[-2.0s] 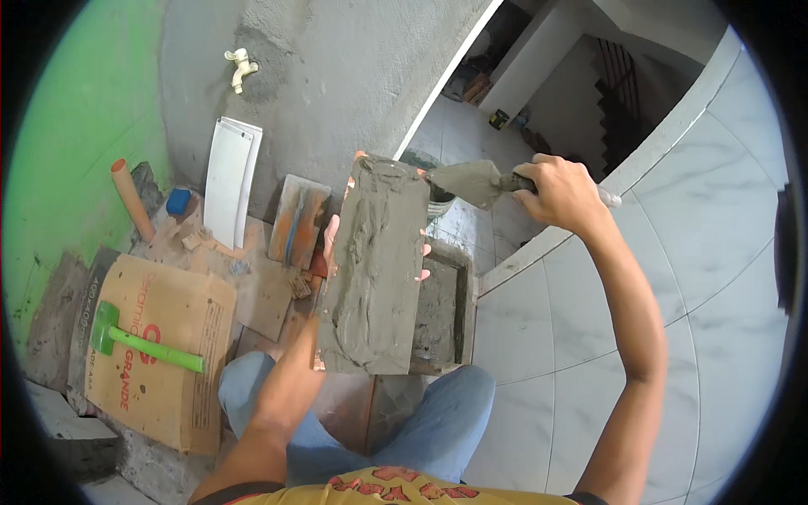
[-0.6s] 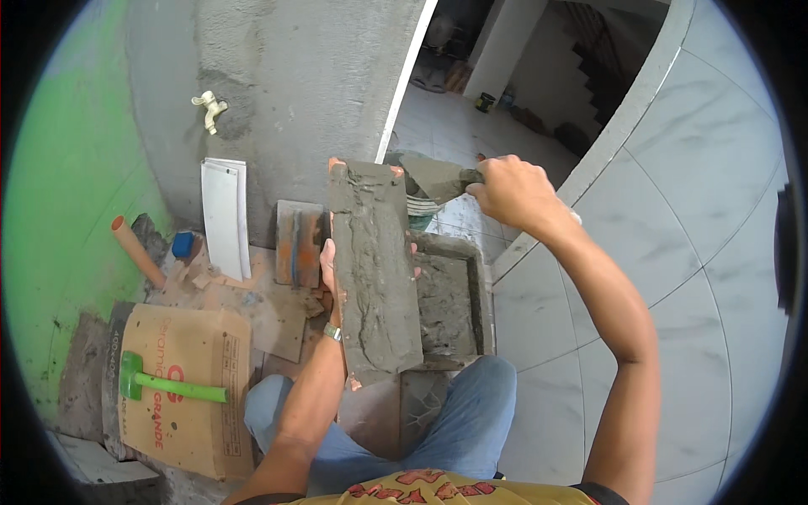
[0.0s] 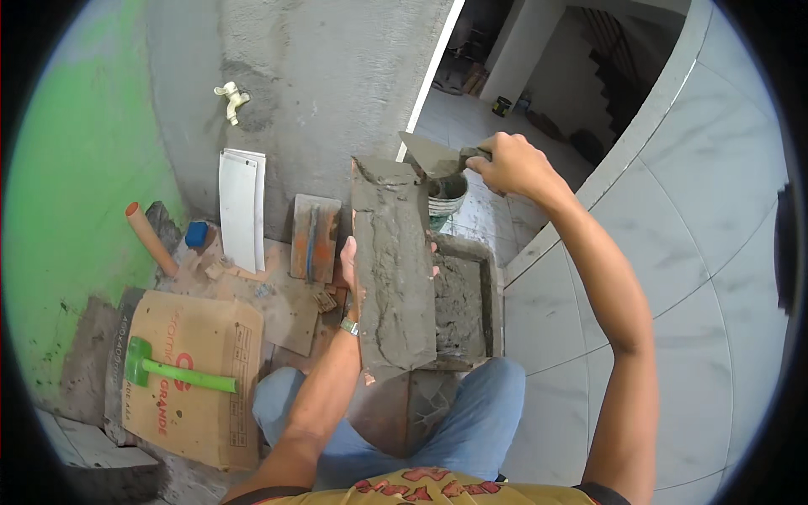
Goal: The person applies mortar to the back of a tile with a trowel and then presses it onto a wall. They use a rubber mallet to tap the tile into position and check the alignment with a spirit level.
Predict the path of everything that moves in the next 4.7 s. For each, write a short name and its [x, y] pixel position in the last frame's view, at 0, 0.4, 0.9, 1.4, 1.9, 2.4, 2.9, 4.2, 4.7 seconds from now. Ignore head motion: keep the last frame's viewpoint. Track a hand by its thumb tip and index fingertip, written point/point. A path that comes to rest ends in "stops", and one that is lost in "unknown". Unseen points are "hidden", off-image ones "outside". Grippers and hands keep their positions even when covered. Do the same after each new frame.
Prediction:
white rectangular tile with mortar on its back: [394, 265] [384, 264] [380, 272] [353, 261] [170, 305] hidden outside [120, 485] [120, 488]
pointed mortar trowel: [449, 158] [454, 171] [456, 165] [492, 296] hidden hidden hidden hidden hidden
left hand: [349, 237]/[414, 222] [335, 235]/[400, 215] [328, 232]/[389, 213] [288, 223]/[353, 196] [62, 381]/[46, 285] unknown
right hand: [469, 168]/[482, 161] [478, 186]/[487, 178] [484, 187]/[497, 181] [512, 307]/[523, 304] [481, 320]/[482, 314] [464, 285]/[466, 270] [489, 264]/[488, 252] [244, 356]/[239, 339] [237, 359]/[235, 340]

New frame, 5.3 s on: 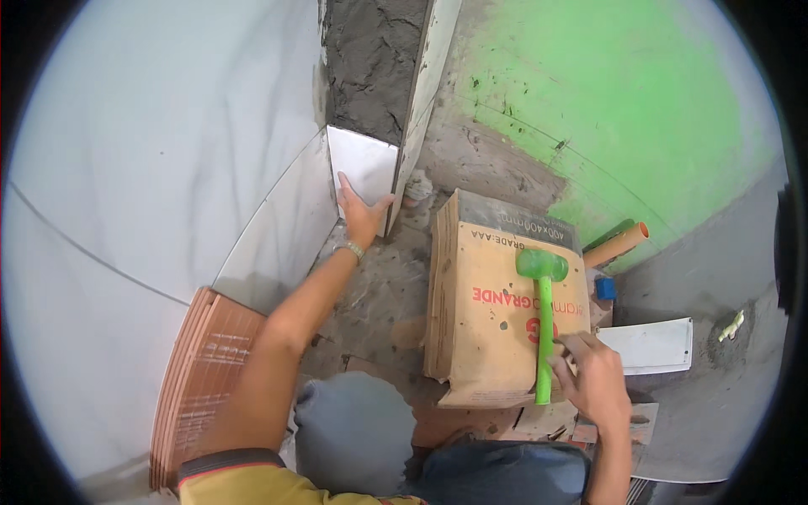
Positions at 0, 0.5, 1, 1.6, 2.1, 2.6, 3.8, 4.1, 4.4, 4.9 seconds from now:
white rectangular tile with mortar on its back: [364, 170] [347, 170] [369, 171] [379, 164] [372, 164] [378, 166] [367, 163] [368, 163] [371, 163] [379, 162]
green rubber mallet: [545, 306] [537, 302] [513, 268] [393, 243] [390, 245] [392, 247] [388, 247] [387, 244] [390, 243] [421, 203]
left hand: [392, 199]/[337, 175] [383, 193]/[335, 189] [386, 185]/[369, 191] [383, 177]/[363, 193] [383, 177]/[368, 194] [385, 175]/[364, 190] [380, 176]/[366, 187] [383, 177]/[362, 188] [383, 176]/[357, 187] [385, 190]/[362, 189]
right hand: [558, 367]/[566, 348] [535, 339]/[556, 325] [537, 315]/[544, 293] [407, 252]/[409, 251] [409, 255]/[412, 248] [407, 253]/[411, 248] [411, 255]/[414, 243] [409, 253]/[411, 241] [413, 253]/[415, 240] [457, 218]/[467, 201]

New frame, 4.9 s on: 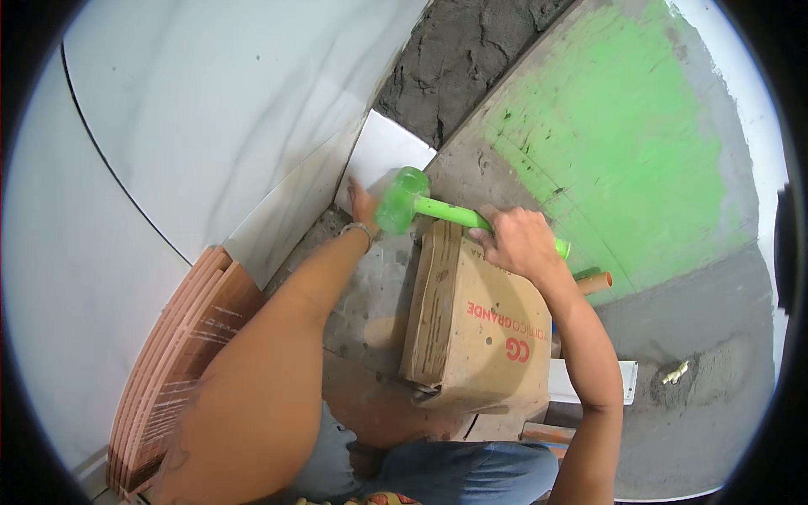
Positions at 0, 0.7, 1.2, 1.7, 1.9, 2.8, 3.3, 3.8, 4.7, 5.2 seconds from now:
white rectangular tile with mortar on its back: [386, 158] [392, 155] [392, 151] [374, 155] [395, 169] [388, 178] [386, 175] [388, 182] [380, 162] [380, 162]
green rubber mallet: [444, 211] [424, 192] [425, 189] [435, 215] [495, 261] [470, 275] [516, 250] [519, 298] stops
left hand: [386, 186]/[360, 179] [387, 191]/[376, 182] [390, 192]/[376, 183] [380, 184]/[360, 172] [419, 170]/[401, 146] [412, 154]/[415, 126] [409, 147]/[410, 121] [384, 154]/[395, 128] [335, 243]/[335, 241] [344, 255]/[348, 250]
right hand: [478, 234]/[487, 221] [451, 208]/[463, 199] [452, 210]/[461, 198] [477, 238]/[490, 226] [519, 279]/[534, 269] [500, 288]/[508, 274] [534, 278]/[546, 277] [578, 353]/[578, 353] [505, 412]/[507, 409] [510, 374]/[512, 373]

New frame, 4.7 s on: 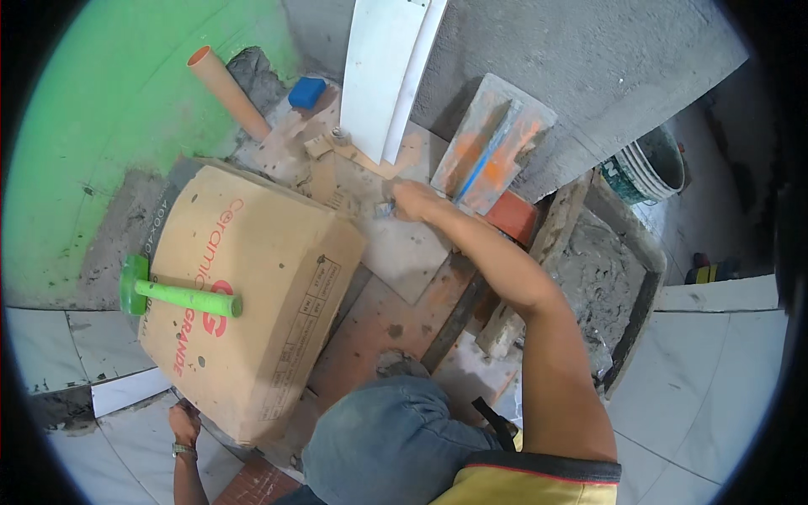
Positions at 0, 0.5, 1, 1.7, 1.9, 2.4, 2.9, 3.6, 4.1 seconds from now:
small cardboard scrap: [346, 202] [352, 187] [374, 161] [60, 281] [86, 323] [108, 347] [119, 335] [106, 328] [98, 340]
left hand: [194, 406]/[193, 405] [201, 401]/[196, 396] [202, 418]/[202, 417] [59, 292]/[54, 262] [76, 325]/[72, 309] [104, 350]/[107, 338] [110, 329]/[112, 325] [103, 323]/[99, 307] [96, 331]/[102, 336]
right hand: [402, 212]/[401, 205] [352, 187]/[355, 181] [373, 147]/[376, 149] [39, 253]/[52, 238] [70, 296]/[78, 296] [85, 311]/[79, 293] [108, 313]/[108, 293] [110, 262]/[121, 254] [87, 322]/[93, 313]

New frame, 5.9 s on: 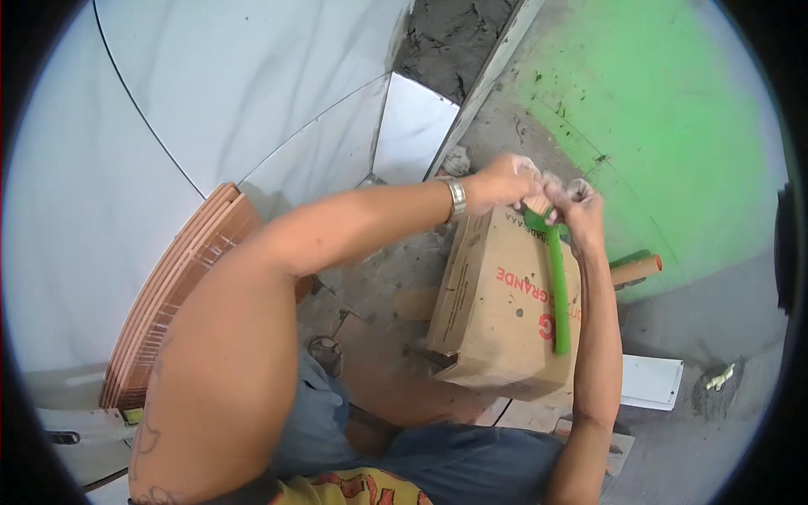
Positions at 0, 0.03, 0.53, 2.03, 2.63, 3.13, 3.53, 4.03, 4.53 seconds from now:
small cardboard scrap: [539, 199] [534, 191] [535, 189] [538, 178] [536, 171] [521, 158] [522, 162] [543, 160] [545, 166]
left hand: [544, 188]/[538, 187] [540, 184]/[535, 183] [536, 180]/[535, 174] [536, 181]/[532, 171] [539, 176]/[532, 163] [543, 156]/[541, 150] [532, 149]/[530, 143] [538, 161]/[537, 153] [544, 157]/[544, 155]
right hand: [547, 190]/[555, 195] [546, 186]/[554, 193] [550, 183]/[543, 181] [539, 184]/[535, 174] [542, 177]/[539, 170] [559, 157]/[552, 156] [556, 166]/[548, 161] [550, 165]/[547, 164] [554, 172]/[550, 163]

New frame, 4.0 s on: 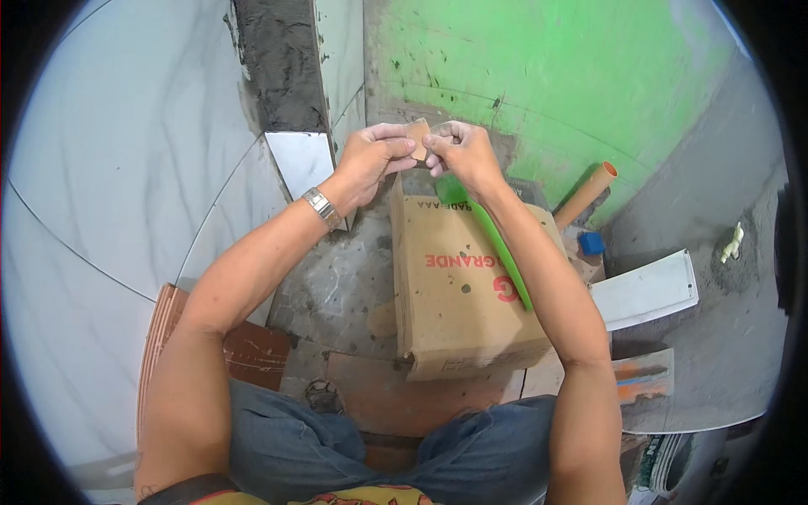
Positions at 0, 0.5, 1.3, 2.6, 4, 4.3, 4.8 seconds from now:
white rectangular tile with mortar on its back: [303, 164] [303, 164] [303, 164] [303, 164] [317, 171] [323, 174] [295, 176]
small cardboard scrap: [418, 138] [421, 143] [429, 134] [398, 152] hidden hidden hidden
left hand: [412, 142]/[412, 134] [411, 136]/[416, 133] [423, 137]/[423, 134] [394, 142]/[394, 140] [342, 236]/[344, 241] [342, 230]/[339, 233] [316, 261]/[319, 257]
right hand: [425, 139]/[426, 139] [432, 143]/[425, 137] [430, 139]/[432, 139] [431, 157]/[424, 148] [321, 130]/[327, 116] [323, 127]/[327, 112] [427, 163]/[437, 156]

